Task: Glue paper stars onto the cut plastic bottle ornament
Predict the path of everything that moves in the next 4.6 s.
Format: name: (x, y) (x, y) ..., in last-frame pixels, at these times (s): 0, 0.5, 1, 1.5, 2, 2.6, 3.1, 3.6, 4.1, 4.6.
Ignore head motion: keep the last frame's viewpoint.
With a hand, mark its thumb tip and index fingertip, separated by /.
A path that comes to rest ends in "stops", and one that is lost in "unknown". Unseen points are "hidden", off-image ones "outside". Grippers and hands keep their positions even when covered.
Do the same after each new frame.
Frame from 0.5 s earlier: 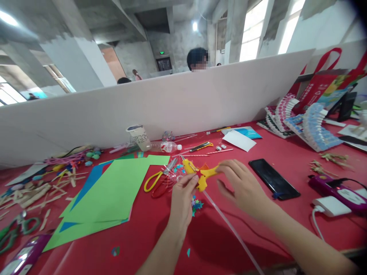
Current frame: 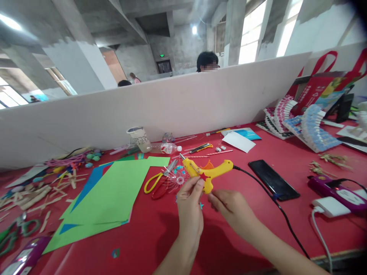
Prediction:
yellow hot glue gun: (204, 173) (199, 173) (223, 157) (213, 188) (218, 190) (216, 189) (216, 178) (214, 167) (218, 170) (218, 170)
small red star: (204, 177) (200, 176) (184, 175) (182, 179) (184, 179) (183, 180) (178, 177) (181, 177) (190, 186) (186, 179)
left hand: (204, 181)/(201, 178) (200, 180)/(197, 178) (183, 177)/(183, 176) (180, 181)/(182, 183) (181, 184)/(183, 185) (181, 184)/(183, 184) (176, 181)/(178, 180) (179, 177)/(180, 179) (188, 186)/(189, 192) (177, 179)/(180, 179)
right hand: (210, 193)/(214, 208) (221, 181)/(205, 171) (217, 165)/(213, 166) (205, 194)/(204, 197) (210, 196)/(207, 193) (207, 195)/(205, 198) (208, 183)/(210, 186) (223, 173)/(217, 169) (195, 185)/(191, 185) (191, 179)/(189, 181)

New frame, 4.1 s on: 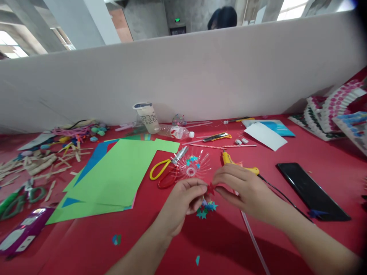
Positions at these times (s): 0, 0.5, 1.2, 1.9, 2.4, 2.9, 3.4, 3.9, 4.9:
small red star: (210, 188) (206, 178) (200, 157) (201, 162) (201, 162) (201, 155) (199, 161) (197, 159) (189, 153)
clear cut plastic bottle ornament with stars: (192, 167) (192, 167) (188, 166) (191, 171) (190, 170) (191, 171) (191, 176) (188, 172) (187, 169)
left hand: (207, 187)/(207, 194) (192, 175)/(195, 174) (191, 173)/(193, 156) (193, 161)/(191, 157) (190, 166)/(195, 158) (189, 166)/(194, 156) (194, 164)/(197, 163) (188, 157)/(189, 156) (182, 161)/(185, 156)
right hand: (219, 189)/(213, 189) (213, 180)/(209, 182) (202, 155)/(205, 157) (202, 158)/(204, 160) (202, 157)/(205, 159) (203, 155)/(204, 154) (202, 161)/(206, 158) (200, 157)/(202, 162) (194, 152)/(193, 154)

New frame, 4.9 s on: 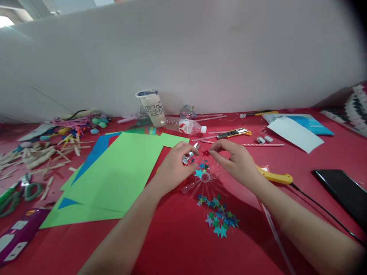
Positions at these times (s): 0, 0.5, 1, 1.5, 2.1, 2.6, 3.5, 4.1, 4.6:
small red star: (206, 154) (214, 152) (212, 154) (205, 154) (206, 157) (209, 160) stops
left hand: (196, 163)/(200, 157) (202, 161)/(206, 160) (196, 163)/(203, 160) (199, 166)/(204, 158) (203, 162)/(206, 162) (207, 163)/(208, 164) stops
right hand: (212, 152)/(212, 156) (222, 153)/(221, 155) (221, 155)/(219, 157) (213, 155)/(211, 157) (213, 159)/(211, 160) (217, 162)/(215, 162) (217, 165)/(213, 165) (217, 165)/(214, 166) (215, 167)/(211, 163)

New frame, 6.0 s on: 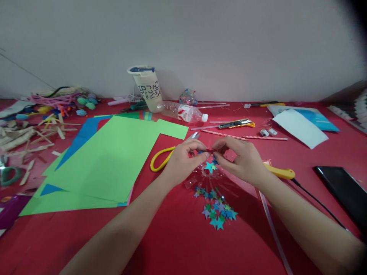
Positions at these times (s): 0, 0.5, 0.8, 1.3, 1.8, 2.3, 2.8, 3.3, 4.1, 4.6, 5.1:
right hand: (217, 156)/(214, 154) (218, 154)/(216, 153) (219, 155)/(216, 154) (219, 154)/(216, 152) (219, 151)/(218, 152) (220, 149)/(220, 150) (220, 149)/(220, 150) (220, 150)/(218, 151) (218, 154)/(217, 155) stops

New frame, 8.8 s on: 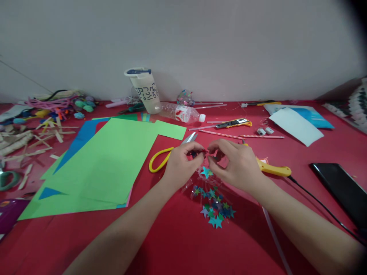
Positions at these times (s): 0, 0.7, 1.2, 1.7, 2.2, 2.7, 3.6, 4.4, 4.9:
left hand: (202, 154)/(206, 154) (203, 156)/(208, 155) (204, 155)/(208, 156) (207, 156)/(209, 158) (206, 155)/(208, 159) (205, 155)/(208, 159) (206, 157)/(208, 162) (204, 156)/(206, 159) (206, 155)/(208, 157)
right hand: (211, 157)/(210, 153) (214, 155)/(213, 157) (215, 155)/(213, 155) (216, 157)/(214, 160) (215, 158)/(213, 161) (214, 156)/(213, 159) (216, 158)/(214, 161) (214, 155)/(212, 158) (213, 156)/(212, 156)

